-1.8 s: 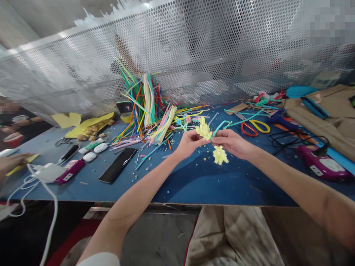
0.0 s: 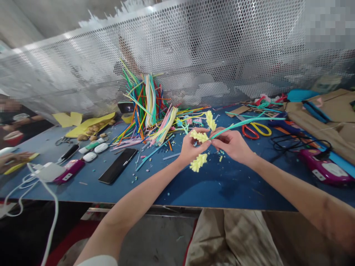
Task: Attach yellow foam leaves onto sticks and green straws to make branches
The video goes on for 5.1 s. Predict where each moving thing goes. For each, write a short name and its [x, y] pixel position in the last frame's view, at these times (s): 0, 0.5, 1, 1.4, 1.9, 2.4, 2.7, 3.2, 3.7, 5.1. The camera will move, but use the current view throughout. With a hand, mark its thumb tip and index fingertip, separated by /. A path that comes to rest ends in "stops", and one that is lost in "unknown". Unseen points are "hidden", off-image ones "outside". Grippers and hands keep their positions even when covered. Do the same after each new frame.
long green pipe cleaner: [244, 123] [256, 113] [260, 116] [273, 134] [255, 117] [268, 111] [267, 111] [272, 103] [274, 126] [241, 119]
left hand: [211, 143]/[208, 133] [211, 146]/[210, 130] [211, 146]/[212, 144] [209, 141]/[210, 145] [209, 142]/[212, 141] [208, 140]/[211, 139] [209, 142]/[211, 141] [209, 142]/[210, 142] [210, 143]/[212, 136] [207, 145]/[215, 143]
right hand: [211, 142]/[210, 143] [217, 139]/[218, 142] [216, 144]/[221, 149] [215, 143]/[217, 149] [216, 142]/[216, 143] [216, 139]/[216, 139] [217, 138]/[217, 140] [216, 137]/[218, 142] [217, 141]/[215, 143] [214, 139]/[216, 143]

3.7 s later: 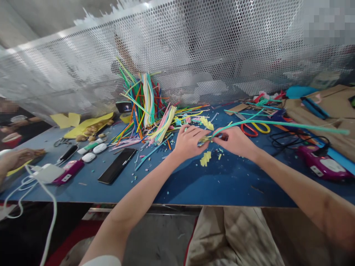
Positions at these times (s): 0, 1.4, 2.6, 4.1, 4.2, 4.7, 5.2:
yellow leaf sprig on wire stem: [207, 140] [208, 138] [207, 142] [215, 120] [216, 119] [221, 112] [228, 114]
long green pipe cleaner: [272, 123] [239, 116] [264, 172] [213, 166] [206, 156] [205, 142] [209, 141]
left hand: [208, 141]/[211, 134] [206, 143]/[213, 141] [208, 143]/[210, 142] [223, 156]/[222, 173] [215, 150]/[213, 167] [206, 143]/[207, 160] [204, 143]/[204, 158]
right hand: [215, 139]/[214, 142] [213, 137]/[214, 141] [216, 141]/[214, 141] [227, 123]/[222, 122] [228, 122]/[223, 121] [235, 117]/[229, 114] [236, 118]/[231, 116]

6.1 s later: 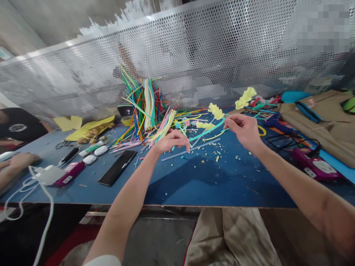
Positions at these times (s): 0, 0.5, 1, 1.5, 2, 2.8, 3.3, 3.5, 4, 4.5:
yellow leaf sprig on wire stem: [222, 115] [220, 122] [221, 148] [207, 149] [206, 143] [217, 122] [215, 126] [210, 131] [206, 130] [201, 139]
long green pipe cleaner: [200, 136] [195, 134] [196, 139] [194, 130] [196, 126] [201, 138] [193, 133] [194, 137] [193, 128] [192, 127]
left hand: [188, 143]/[188, 153] [180, 137]/[177, 149] [189, 137]/[185, 147] [187, 131]/[186, 139] [188, 124]/[190, 130] [192, 144]/[190, 150] [179, 135]/[176, 143] [188, 139]/[185, 146] [201, 139]/[197, 121] [199, 140]/[201, 138]
right hand: [226, 120]/[225, 124] [223, 127]/[224, 131] [224, 149]/[227, 152] [214, 150]/[214, 153] [212, 144]/[213, 149] [220, 127]/[223, 131] [219, 130]/[224, 135] [216, 135]/[220, 141] [215, 134]/[213, 134] [216, 134]/[215, 139]

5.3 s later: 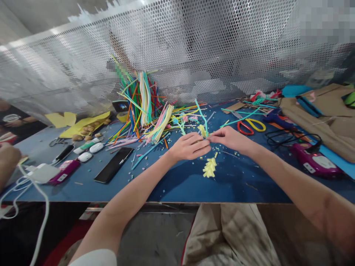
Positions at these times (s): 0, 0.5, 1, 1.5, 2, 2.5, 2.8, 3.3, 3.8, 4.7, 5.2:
yellow leaf sprig on wire stem: [207, 143] [204, 143] [201, 145] [201, 141] [204, 137] [187, 126] [175, 120] [185, 123] [189, 126] [190, 125] [185, 124]
long green pipe cleaner: [202, 117] [250, 109] [244, 105] [259, 89] [221, 146] [198, 163] [206, 145] [222, 133] [222, 135] [218, 155] [217, 137]
left hand: [205, 149]/[208, 149] [199, 146]/[206, 146] [199, 142]/[205, 140] [197, 139]/[202, 137] [198, 134]/[196, 134] [187, 124]/[189, 122] [182, 118]/[182, 120] [189, 120]/[189, 122] [199, 125]/[195, 124] [191, 121]/[190, 123] [187, 123]/[188, 125]
right hand: [207, 140]/[209, 145] [209, 139]/[207, 140] [209, 140]/[208, 141] [214, 129]/[208, 133] [214, 133]/[209, 132] [197, 160]/[196, 160] [203, 146]/[202, 140] [221, 133]/[216, 130] [212, 129]/[211, 129] [205, 141]/[196, 132] [210, 128]/[209, 133]

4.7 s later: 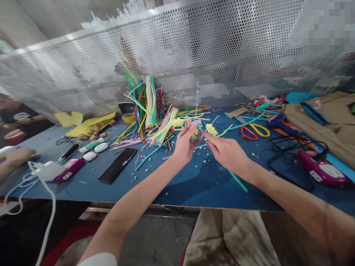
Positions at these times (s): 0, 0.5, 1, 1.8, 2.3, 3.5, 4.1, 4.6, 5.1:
yellow leaf sprig on wire stem: [195, 129] [191, 127] [202, 141] [207, 141] [197, 132] [206, 139] [201, 134] [201, 142] [207, 140]
long green pipe cleaner: [222, 159] [221, 141] [224, 126] [232, 147] [201, 151] [225, 163] [229, 162] [236, 150] [222, 134]
left hand: [196, 125]/[195, 126] [193, 126]/[194, 128] [208, 150]/[210, 151] [207, 141]/[204, 143] [196, 128]/[195, 129] [204, 136]/[207, 132] [210, 136]/[209, 138] [210, 141]/[210, 143] [209, 140]/[213, 140]
right hand: [209, 145]/[201, 135] [215, 131]/[214, 136] [228, 127]/[226, 128] [214, 150]/[220, 156] [205, 163]/[203, 164] [209, 137]/[208, 140] [212, 136]/[211, 135] [215, 139]/[213, 138] [218, 133]/[218, 135]

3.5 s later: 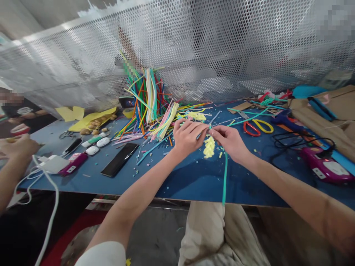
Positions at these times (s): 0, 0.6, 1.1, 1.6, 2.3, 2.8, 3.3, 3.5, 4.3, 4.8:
yellow leaf sprig on wire stem: [207, 134] [202, 130] [202, 137] [208, 136] [206, 138] [201, 140] [204, 145] [206, 144] [206, 138] [201, 139]
long green pipe cleaner: [226, 159] [231, 158] [238, 147] [223, 129] [222, 126] [249, 139] [242, 124] [235, 123] [234, 120] [238, 134]
left hand: [206, 132]/[209, 128] [211, 132]/[210, 134] [211, 136]/[211, 138] [211, 136]/[214, 135] [208, 135]/[210, 130] [212, 138]/[212, 137] [211, 141]/[211, 144] [208, 138]/[214, 143] [210, 140]/[213, 129] [206, 135]/[210, 133]
right hand: [210, 132]/[210, 135] [214, 132]/[212, 130] [217, 135]/[215, 134] [220, 129]/[219, 131] [216, 130]/[214, 130] [218, 135]/[214, 135] [216, 139]/[214, 140] [218, 135]/[217, 136] [217, 131]/[216, 132] [215, 133]/[213, 134]

